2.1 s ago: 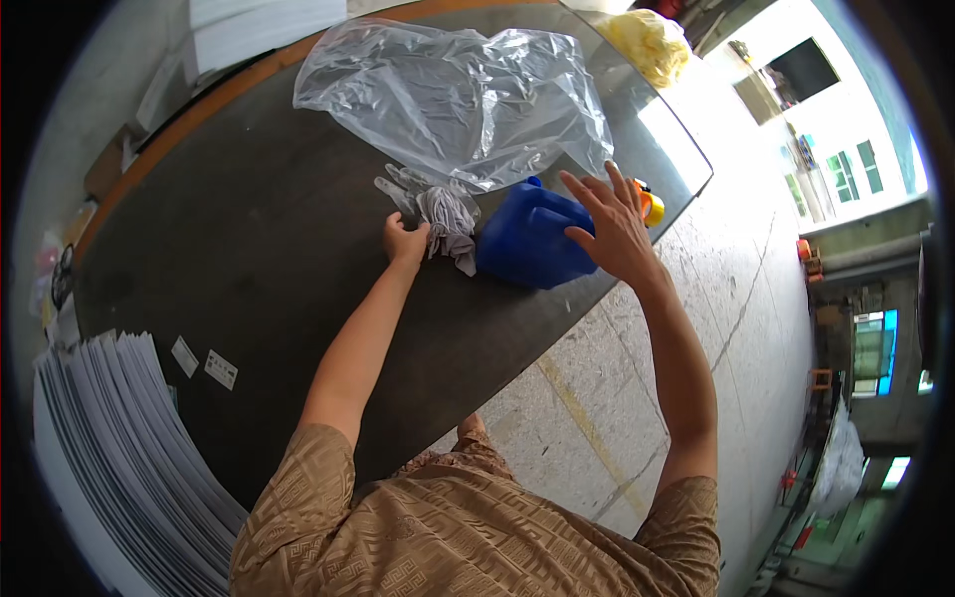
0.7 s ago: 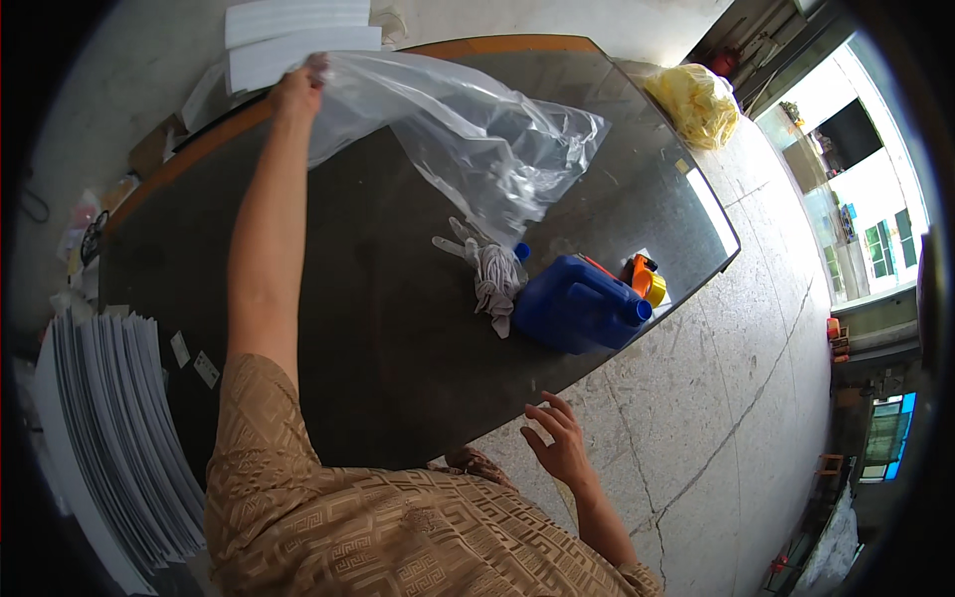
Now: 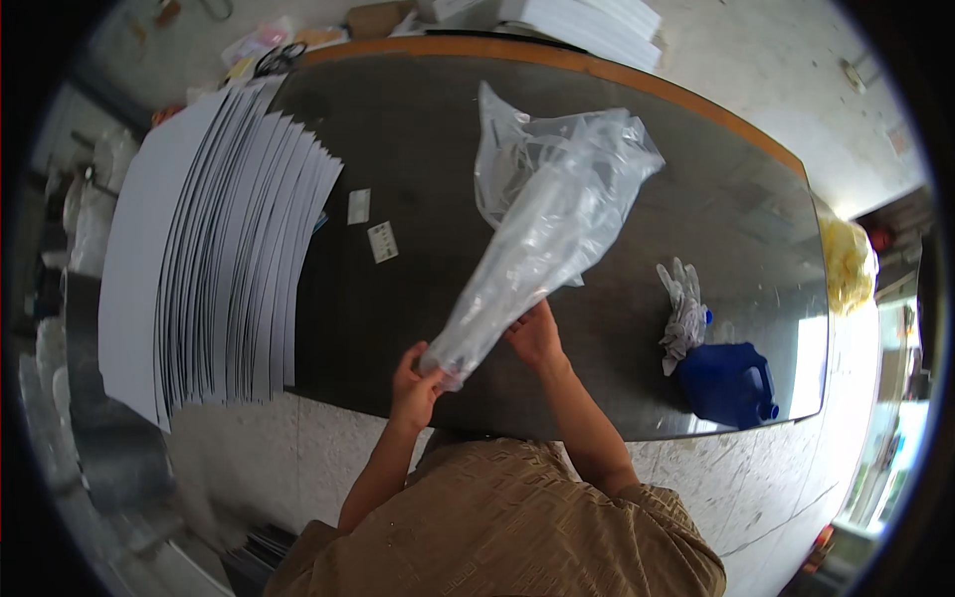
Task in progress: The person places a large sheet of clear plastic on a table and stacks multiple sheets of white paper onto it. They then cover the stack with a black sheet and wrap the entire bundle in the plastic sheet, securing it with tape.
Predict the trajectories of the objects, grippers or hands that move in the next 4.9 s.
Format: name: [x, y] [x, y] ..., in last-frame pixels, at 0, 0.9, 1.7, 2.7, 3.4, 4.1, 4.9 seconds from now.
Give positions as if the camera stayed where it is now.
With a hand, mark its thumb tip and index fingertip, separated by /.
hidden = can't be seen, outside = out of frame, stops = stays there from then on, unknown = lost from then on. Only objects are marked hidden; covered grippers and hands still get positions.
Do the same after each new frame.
clear plastic sheet: [549, 209] [577, 298] [577, 350] [567, 422] [559, 457] [536, 370] [504, 271]
left hand: [439, 367]/[428, 343] [413, 399]/[428, 403] [507, 299]/[502, 278] [399, 300]/[405, 310] [211, 201]/[195, 190] [377, 97]/[366, 106] [362, 207]/[365, 197]
right hand: [539, 291]/[516, 290] [543, 340]/[581, 343] [558, 384]/[554, 382] [558, 373]/[560, 377] [646, 468]/[664, 472] [628, 499]/[613, 500] [580, 518]/[584, 522]

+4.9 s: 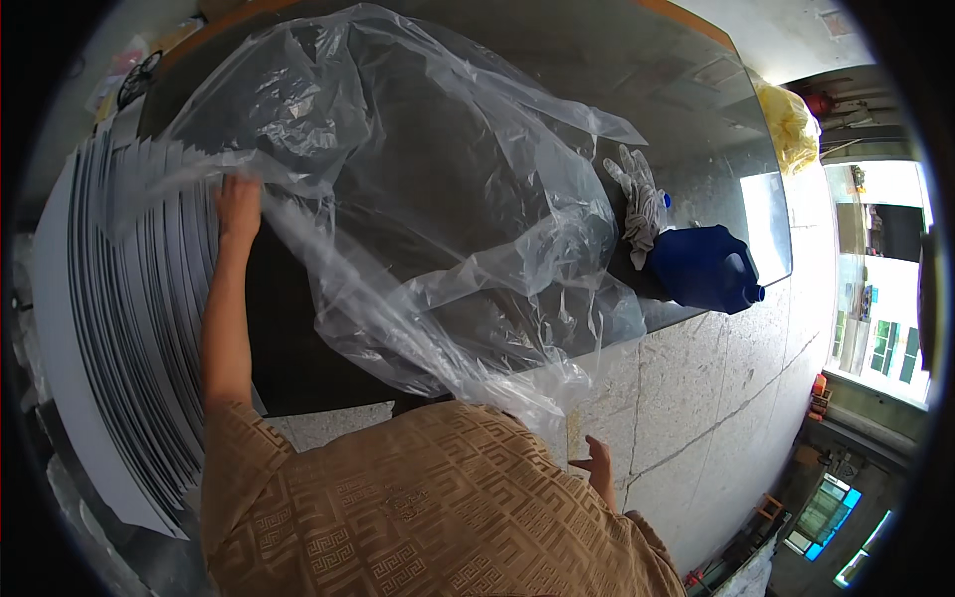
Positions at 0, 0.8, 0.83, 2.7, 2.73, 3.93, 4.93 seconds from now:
clear plastic sheet: [433, 209] [404, 290] [402, 297] [443, 153] [429, 159] [383, 208] [339, 158]
left hand: [255, 195]/[255, 182] [293, 447]/[277, 435] [300, 437]/[283, 425] [285, 143]/[267, 129] [304, 156]/[285, 141] [262, 257]/[238, 240] [302, 306]/[269, 289]
right hand: [589, 428]/[593, 429] [570, 327]/[583, 304] [570, 328]/[580, 307] [602, 270]/[621, 251] [594, 271]/[611, 250] [439, 189]/[449, 145] [267, 170]/[249, 141]

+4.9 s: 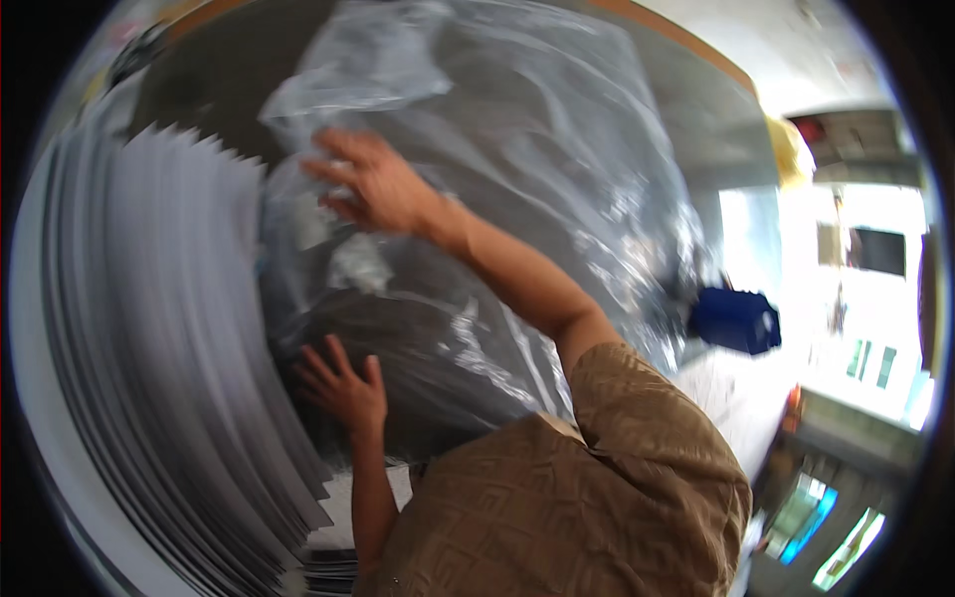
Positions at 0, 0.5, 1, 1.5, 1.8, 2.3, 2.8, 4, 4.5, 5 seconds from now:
clear plastic sheet: [485, 216] [522, 271] [483, 275] [506, 337] stops
single white paper sheet: [42, 373] [42, 373] [42, 373] [42, 373] [89, 350] [144, 374] [515, 229] [514, 286] [499, 287] [495, 288]
left hand: [370, 357]/[329, 338] [355, 370]/[327, 352] [350, 398]/[327, 388] outside outside outside [453, 472]/[443, 469] [398, 406]/[387, 391] [406, 407]/[387, 398] [401, 419]/[382, 413]
right hand: [343, 196]/[324, 155] [585, 184]/[608, 159] [523, 242]/[539, 195] [320, 400]/[272, 359] [328, 514]/[285, 484] [135, 578]/[113, 459] [660, 322]/[636, 303] [615, 329]/[641, 320] [624, 332]/[643, 325] [622, 318]/[644, 310]

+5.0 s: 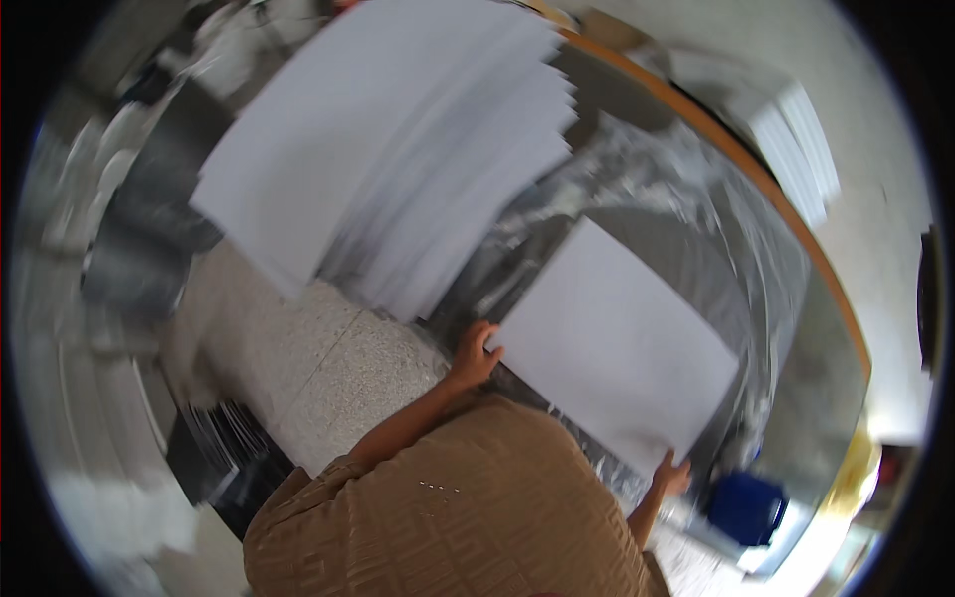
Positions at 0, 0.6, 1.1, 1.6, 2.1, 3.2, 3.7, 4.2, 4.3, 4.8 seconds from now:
first bundle of white sheets: [328, 119] [336, 126] [339, 113] [347, 105] [367, 110] [303, 226] [339, 209] [695, 270] [700, 300] [656, 374]
left hand: [496, 347]/[492, 329] [248, 203]/[282, 199] [274, 164]/[292, 163] [266, 149]/[289, 156] [314, 155]/[330, 165] [186, 374]/[205, 360] [175, 385]/[192, 364] [398, 261]/[402, 203] [458, 284]/[469, 232] [482, 290]/[502, 241]
right hand: [671, 447]/[687, 457] [496, 139]/[501, 155] [403, 111]/[420, 140] [412, 55]/[423, 90] [435, 84]/[435, 101] [400, 82]/[434, 113] [526, 70]/[542, 70] [806, 459]/[823, 410] [776, 484]/[799, 441] [756, 475]/[755, 451]

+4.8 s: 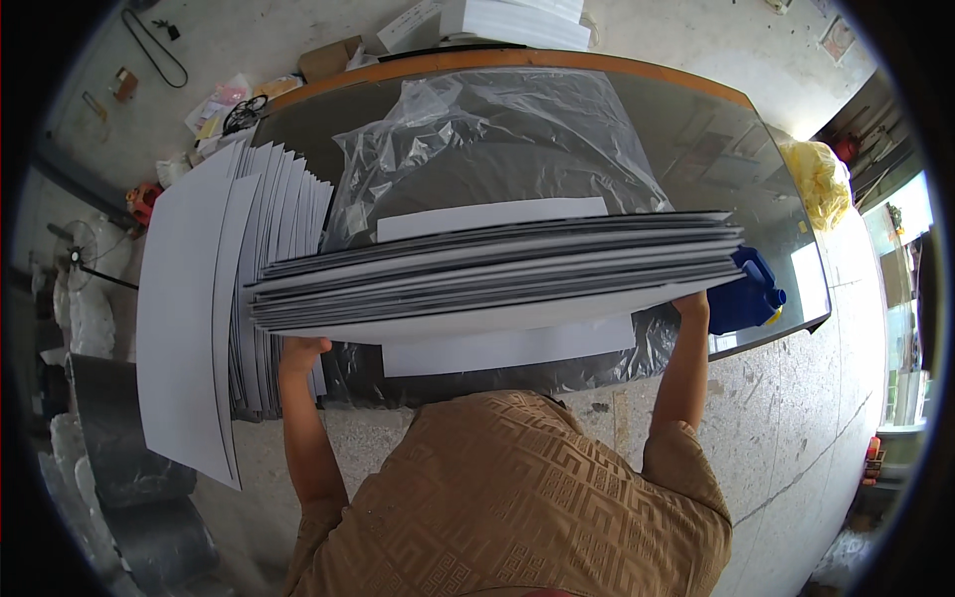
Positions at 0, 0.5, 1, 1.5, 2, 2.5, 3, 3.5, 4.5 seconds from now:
first bundle of white sheets: [500, 279] [445, 289] [433, 273] [444, 281] [491, 286] [471, 323] [476, 260] [484, 277] [483, 273]
left hand: [318, 351]/[308, 307] [311, 368]/[302, 313] [353, 356]/[294, 261] [248, 366]/[271, 295] [324, 370]/[317, 346] [328, 338]/[332, 322] [357, 242]/[358, 263] [379, 253]/[380, 287] [364, 280]/[368, 314]
right hand: [691, 255]/[670, 240] [632, 300]/[635, 193] [644, 273]/[641, 172] [727, 247]/[684, 215] [738, 247]/[678, 204] [689, 281]/[678, 279] [645, 193]/[641, 200] [614, 216]/[608, 228] [631, 256]/[633, 277]

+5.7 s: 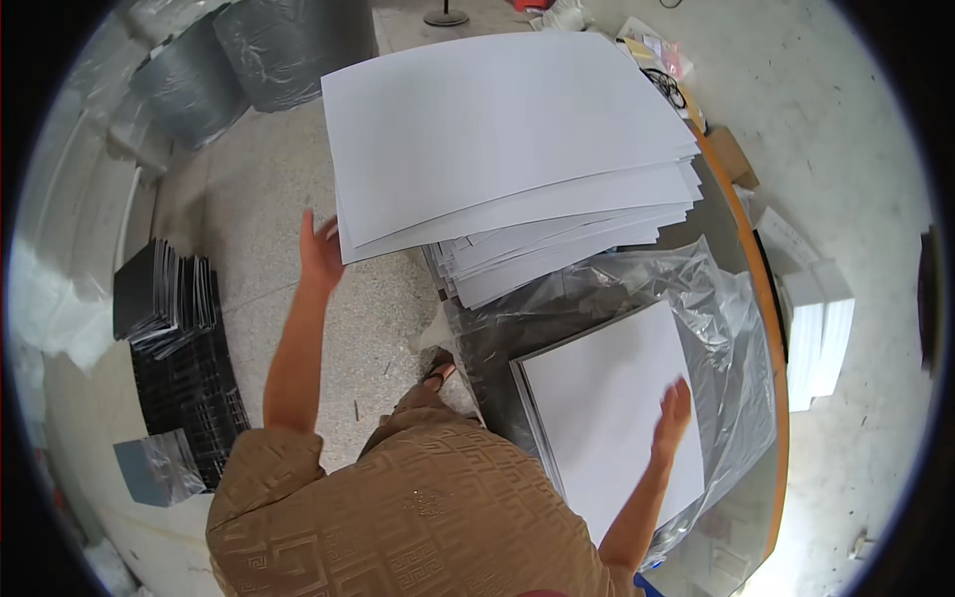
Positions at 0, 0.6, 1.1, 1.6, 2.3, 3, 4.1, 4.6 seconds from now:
second bundle of white sheets: [500, 134] [526, 123] [521, 122] [535, 123] [459, 197] [457, 199] [694, 446] [699, 471]
left hand: [320, 219]/[358, 224] [440, 150]/[432, 173] [443, 141]/[433, 164] [479, 137]/[471, 159] [265, 244]/[292, 242] [254, 240]/[285, 241] [546, 259]/[593, 239] [571, 229]/[621, 230]
right hand: [671, 395]/[680, 386] [625, 192]/[616, 215] [601, 174]/[583, 195] [628, 168]/[594, 174] [699, 258]/[683, 253] [614, 155]/[597, 182] outside/[681, 590] outside

